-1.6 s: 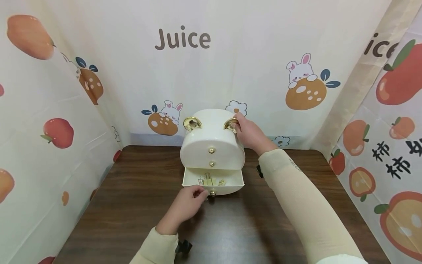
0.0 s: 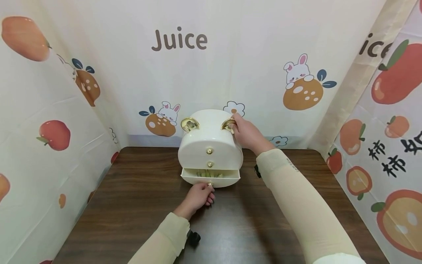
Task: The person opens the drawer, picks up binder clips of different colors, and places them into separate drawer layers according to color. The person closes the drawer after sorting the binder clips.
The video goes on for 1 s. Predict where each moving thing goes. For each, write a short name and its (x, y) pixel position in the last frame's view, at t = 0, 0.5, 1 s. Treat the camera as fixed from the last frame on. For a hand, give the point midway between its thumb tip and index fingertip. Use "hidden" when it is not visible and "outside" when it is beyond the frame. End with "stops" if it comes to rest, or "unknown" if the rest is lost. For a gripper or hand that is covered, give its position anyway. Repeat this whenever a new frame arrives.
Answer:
left hand: (213, 192) (213, 183) (212, 181)

